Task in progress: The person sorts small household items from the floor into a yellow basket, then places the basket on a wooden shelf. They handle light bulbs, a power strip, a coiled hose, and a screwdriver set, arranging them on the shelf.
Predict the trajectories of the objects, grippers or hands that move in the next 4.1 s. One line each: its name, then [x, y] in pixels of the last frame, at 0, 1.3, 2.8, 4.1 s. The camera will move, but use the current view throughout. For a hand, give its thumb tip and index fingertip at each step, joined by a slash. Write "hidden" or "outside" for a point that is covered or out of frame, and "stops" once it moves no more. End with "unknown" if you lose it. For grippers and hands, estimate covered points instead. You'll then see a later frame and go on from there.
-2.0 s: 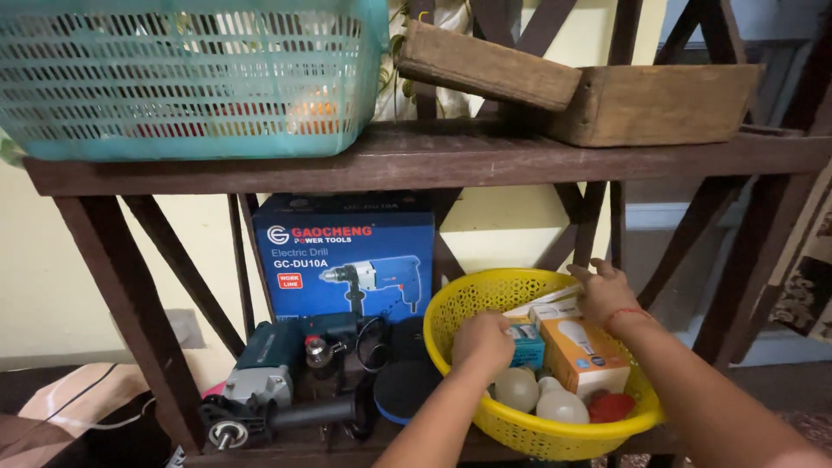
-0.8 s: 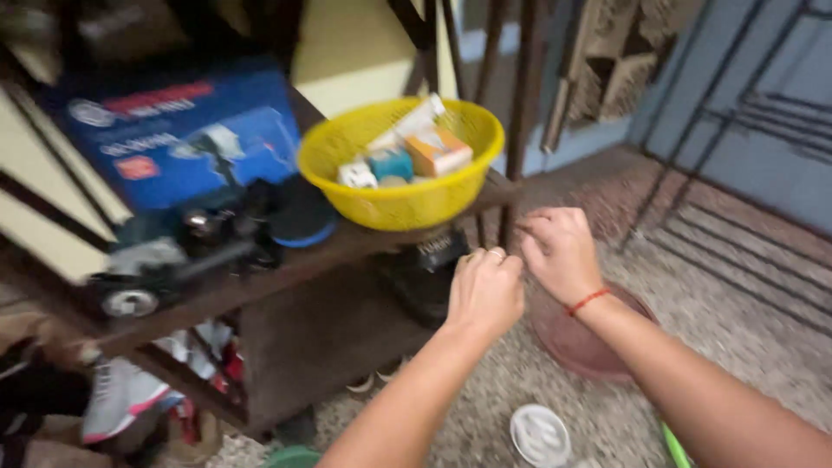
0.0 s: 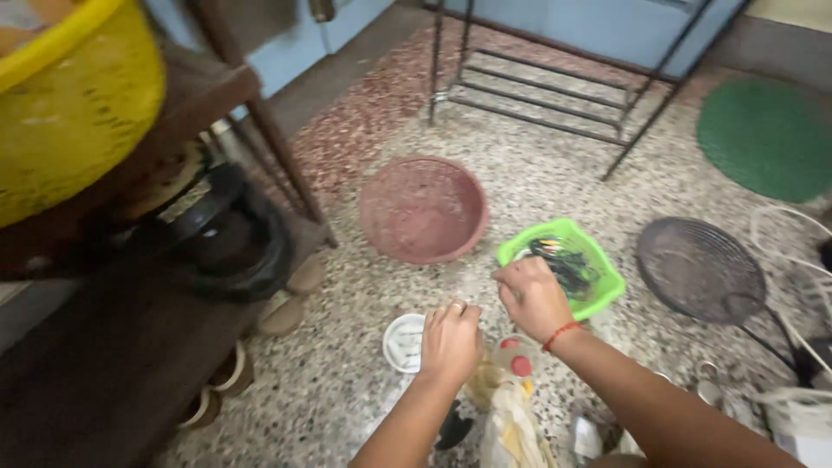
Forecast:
white power strip with wrapped cord: [803, 426] [803, 426] outside [796, 424]
left hand: [473, 329]/[477, 317] [665, 405]/[672, 391] outside/[785, 448] [769, 350]/[741, 337]
right hand: [504, 288]/[498, 279] [746, 432]/[739, 421] outside [749, 420]/[804, 397]

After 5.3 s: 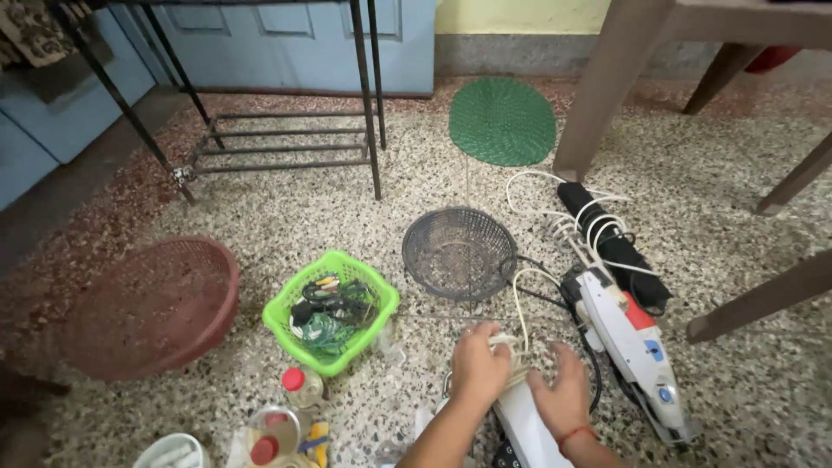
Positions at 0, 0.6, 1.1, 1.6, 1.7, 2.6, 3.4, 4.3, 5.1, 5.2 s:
white power strip with wrapped cord: [524, 419] [509, 400] stops
left hand: [503, 346]/[498, 328] [688, 138]/[673, 106] unknown
right hand: [533, 374]/[552, 346] [690, 232]/[710, 200] unknown

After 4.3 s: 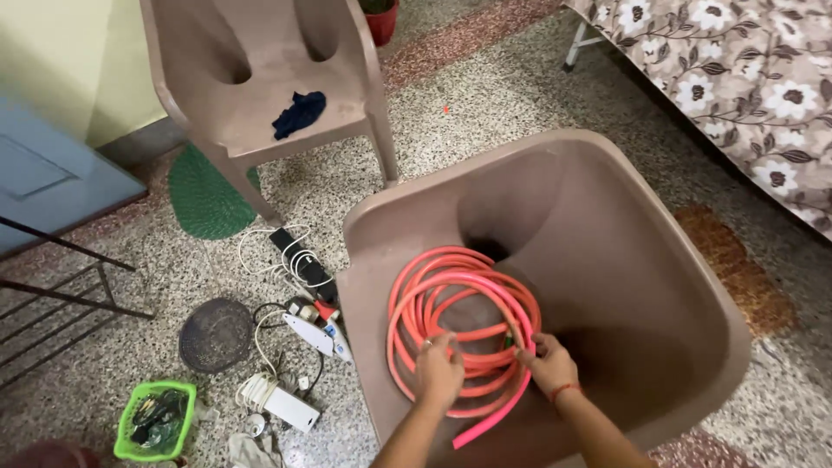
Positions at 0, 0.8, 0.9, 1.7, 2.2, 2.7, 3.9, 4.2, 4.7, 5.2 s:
short pink and orange hose coil: [476, 338] [461, 337] [461, 339] [311, 396] outside outside outside outside outside outside
left hand: [455, 353]/[452, 335] [445, 363]/[440, 344] [442, 364]/[437, 344] [302, 447]/outside outside outside outside outside outside outside
right hand: [519, 351]/[535, 336] [505, 340]/[517, 324] [504, 347]/[517, 328] [410, 388]/[422, 388] [317, 457]/[335, 451] outside outside outside outside outside

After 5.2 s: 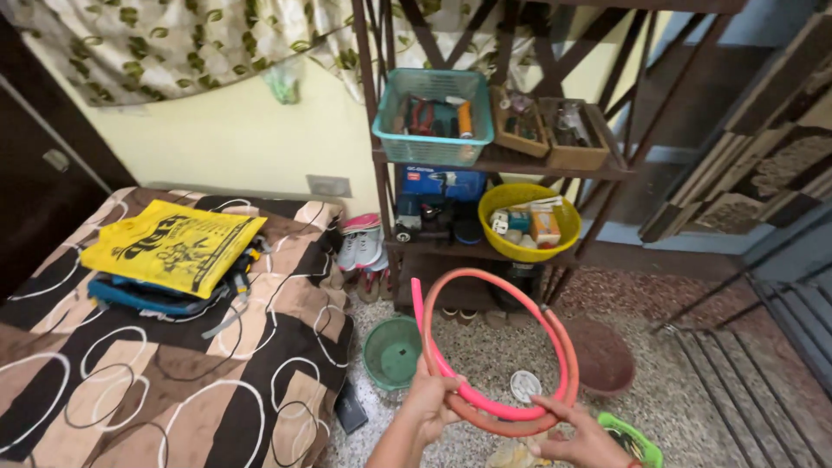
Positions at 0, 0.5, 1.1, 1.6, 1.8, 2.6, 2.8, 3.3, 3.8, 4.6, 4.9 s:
short pink and orange hose coil: [498, 351] [454, 317] [452, 305] [450, 296] [447, 292] [444, 276] [438, 276] stops
black screwdriver set case: [350, 407] [350, 407] [350, 407] [350, 407] [350, 407] [350, 407] [350, 407] [350, 407] [363, 397] [378, 366] [379, 338]
left hand: [458, 382]/[438, 349] [419, 342]/[407, 323] [438, 330]/[428, 320] [440, 311]/[434, 302] [441, 310]/[437, 298] [423, 328]/[412, 321] [413, 333]/[401, 323] [356, 384]/[349, 381] [357, 397]/[349, 402] [368, 368]/[363, 366] [349, 325]/[358, 323]
right hand: [538, 451]/[535, 399] [497, 393]/[494, 366] [472, 350]/[473, 336] [455, 330]/[463, 321] [450, 322]/[457, 314] [442, 302]/[448, 291] [433, 304]/[441, 293] [364, 368]/[360, 366] [371, 398]/[373, 388] [390, 367]/[388, 362] [400, 345]/[396, 335]

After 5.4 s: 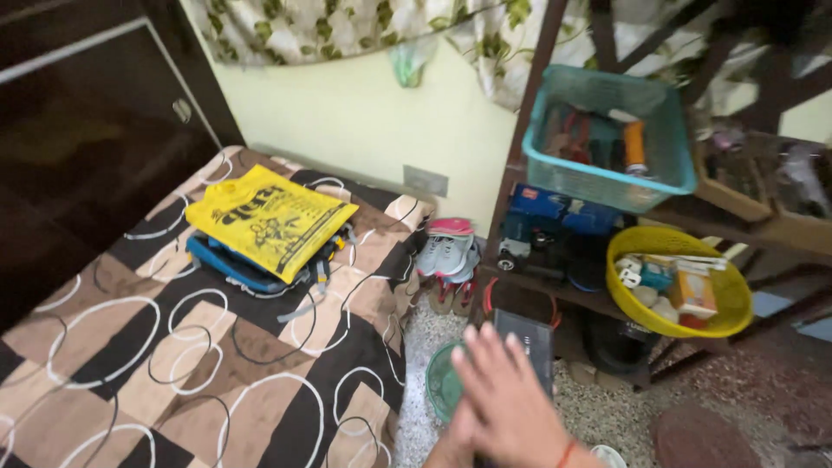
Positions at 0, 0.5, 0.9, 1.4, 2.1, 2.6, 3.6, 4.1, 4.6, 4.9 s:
black screwdriver set case: [525, 364] [592, 377] outside [717, 429] outside outside outside outside outside outside
left hand: [479, 369]/[504, 349] [536, 362]/[576, 366] outside/[681, 456] outside/[817, 405] [783, 388]/[766, 369] [751, 324]/[781, 332] [720, 304]/[798, 317] [731, 306]/[813, 330] [700, 310]/[775, 324] [702, 302]/[725, 301]
right hand: [472, 411]/[466, 352] [513, 415]/[523, 333] [693, 411]/[658, 383] [798, 422]/[758, 408] outside [771, 450]/[776, 369] [829, 457]/[806, 367] outside/[824, 369] [764, 448]/[783, 375] [823, 423]/[822, 369]

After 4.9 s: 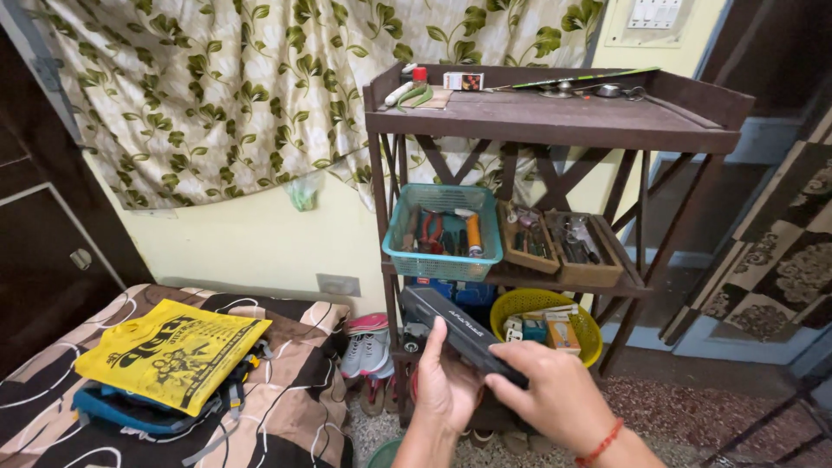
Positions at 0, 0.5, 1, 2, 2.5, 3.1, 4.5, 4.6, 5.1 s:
black screwdriver set case: [465, 338] [441, 337] [454, 337] [450, 371] [458, 371] [483, 385] [467, 345] [466, 344] [514, 381]
left hand: [436, 323]/[457, 320] [440, 336]/[438, 327] [453, 337]/[450, 324] [443, 378]/[457, 359] [452, 380]/[457, 357] [484, 390]/[493, 373] [496, 376]/[509, 368] [497, 377]/[508, 368] [480, 386]/[502, 364]
right hand: [492, 381]/[492, 347] [494, 372]/[490, 342] [507, 368]/[505, 340] [478, 415]/[489, 387] [488, 412]/[498, 388] [520, 431]/[524, 408] [482, 369]/[488, 349] [482, 370]/[484, 341] [514, 318]/[507, 296]

